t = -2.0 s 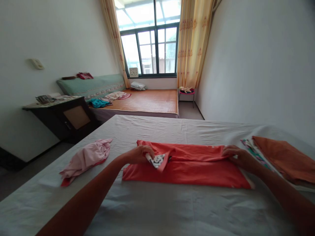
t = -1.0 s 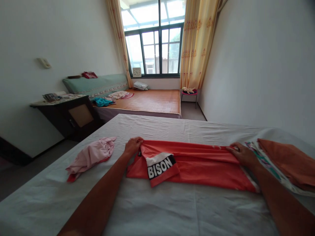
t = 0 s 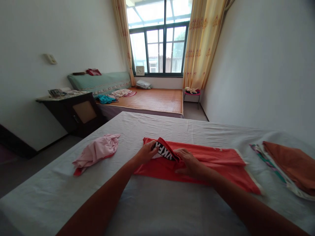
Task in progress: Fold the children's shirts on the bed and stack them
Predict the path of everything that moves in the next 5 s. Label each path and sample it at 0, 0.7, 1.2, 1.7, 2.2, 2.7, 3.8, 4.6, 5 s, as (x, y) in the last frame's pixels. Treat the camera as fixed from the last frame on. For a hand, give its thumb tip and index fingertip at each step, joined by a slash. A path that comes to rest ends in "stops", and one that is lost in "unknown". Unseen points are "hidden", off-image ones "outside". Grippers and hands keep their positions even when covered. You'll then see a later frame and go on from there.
red T-shirt with white lettering: (192, 163) (192, 163) (186, 161) (185, 162) (185, 161) (187, 161) (175, 161) (157, 157) (154, 157)
left hand: (159, 148)/(159, 149) (162, 152)/(166, 147) (167, 161)/(171, 152) (168, 161)/(171, 152) (167, 160)/(171, 151) (167, 161)/(170, 152) (167, 161)/(173, 156) (152, 151)/(156, 145) (145, 143)/(146, 136)
right hand: (177, 168)/(171, 152) (171, 153)/(166, 146) (188, 157)/(189, 147) (228, 159)/(226, 151) (234, 161)/(243, 163) (234, 158)/(238, 156) (205, 162)/(212, 166) (178, 149)/(177, 151) (181, 147)/(178, 145)

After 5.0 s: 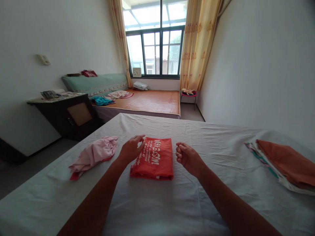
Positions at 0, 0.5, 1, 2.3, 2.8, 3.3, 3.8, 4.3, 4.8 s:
red T-shirt with white lettering: (154, 158) (154, 158) (154, 159) outside stops
pink T-shirt with red collar: (94, 153) (94, 153) (94, 153) (94, 153) (91, 155) (122, 146) (181, 161) (186, 153) (197, 162)
left hand: (145, 144)/(145, 137) (153, 149)/(157, 144) (153, 152)/(154, 144) (153, 151)/(154, 146) (123, 146)/(124, 141) (129, 134)/(129, 130) (158, 148)/(160, 146) (158, 145)/(160, 145) (181, 164)/(183, 152)
right hand: (180, 147)/(178, 146) (177, 150)/(177, 146) (160, 158)/(159, 147) (312, 154)/(309, 149) (241, 152)/(236, 144) (189, 157)/(182, 152) (202, 148)/(201, 140) (214, 140)/(208, 142) (208, 154)/(207, 165)

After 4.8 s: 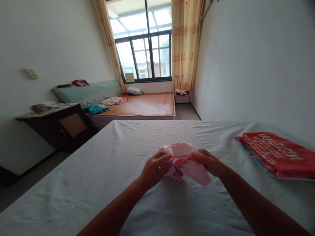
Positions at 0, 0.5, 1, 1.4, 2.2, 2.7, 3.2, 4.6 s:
pink T-shirt with red collar: (183, 163) (190, 167) (185, 170) (181, 162) (186, 170) (189, 158) (188, 151) (172, 153)
left hand: (170, 166)/(172, 154) (145, 148)/(148, 148) (168, 161)/(171, 159) (148, 164)/(147, 166) (153, 164)/(154, 164) (144, 146)/(146, 142) (156, 133)/(157, 131) (144, 148)/(142, 156)
right hand: (193, 153)/(194, 164) (211, 144)/(211, 149) (191, 152)/(191, 155) (198, 162)/(199, 164) (201, 143)/(200, 145) (222, 126)/(218, 126) (220, 136)/(218, 129) (207, 144)/(205, 142)

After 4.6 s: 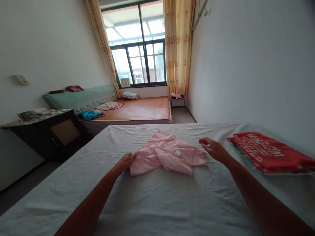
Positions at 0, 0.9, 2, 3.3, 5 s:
pink T-shirt with red collar: (168, 156) (171, 136) (176, 160) (176, 160) (177, 168)
left hand: (140, 152)/(139, 161) (124, 126)/(127, 123) (134, 187)/(139, 187) (157, 159)/(157, 150) (145, 182)/(149, 181)
right hand: (201, 145)/(198, 144) (222, 113)/(222, 108) (213, 172)/(214, 178) (185, 140)/(187, 135) (217, 182)/(218, 186)

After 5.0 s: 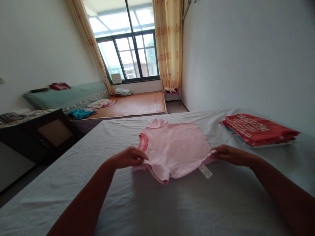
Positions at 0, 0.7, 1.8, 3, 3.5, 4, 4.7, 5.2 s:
pink T-shirt with red collar: (175, 148) (171, 140) (167, 143) (171, 143) (171, 143) (172, 143) (175, 142) (175, 144)
left hand: (145, 162)/(148, 162) (146, 146)/(148, 142) (146, 146)/(148, 139) (144, 146)/(151, 148) (152, 149)/(154, 148) (153, 150)/(154, 150) (152, 150)/(154, 150) (142, 134)/(145, 133)
right hand: (212, 155)/(213, 161) (205, 146)/(201, 143) (172, 141)/(172, 138) (167, 139)/(161, 141) (172, 143)/(169, 145) (166, 141)/(164, 139) (183, 128)/(184, 126) (188, 125)/(188, 124)

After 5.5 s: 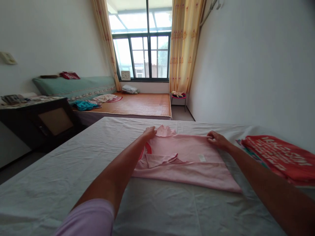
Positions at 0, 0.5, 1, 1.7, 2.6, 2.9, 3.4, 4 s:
pink T-shirt with red collar: (183, 159) (182, 160) (184, 166) stops
left hand: (156, 132)/(156, 130) (154, 138)/(157, 139) (151, 159)/(153, 161) (151, 147)/(152, 140) (160, 154)/(163, 154) (154, 154)/(156, 156) unknown
right hand: (208, 140)/(207, 138) (215, 144)/(215, 144) (221, 160)/(215, 157) (218, 163)/(217, 161) (203, 160)/(199, 160) (210, 160)/(208, 162) (207, 161)/(204, 160) (196, 163)/(196, 153)

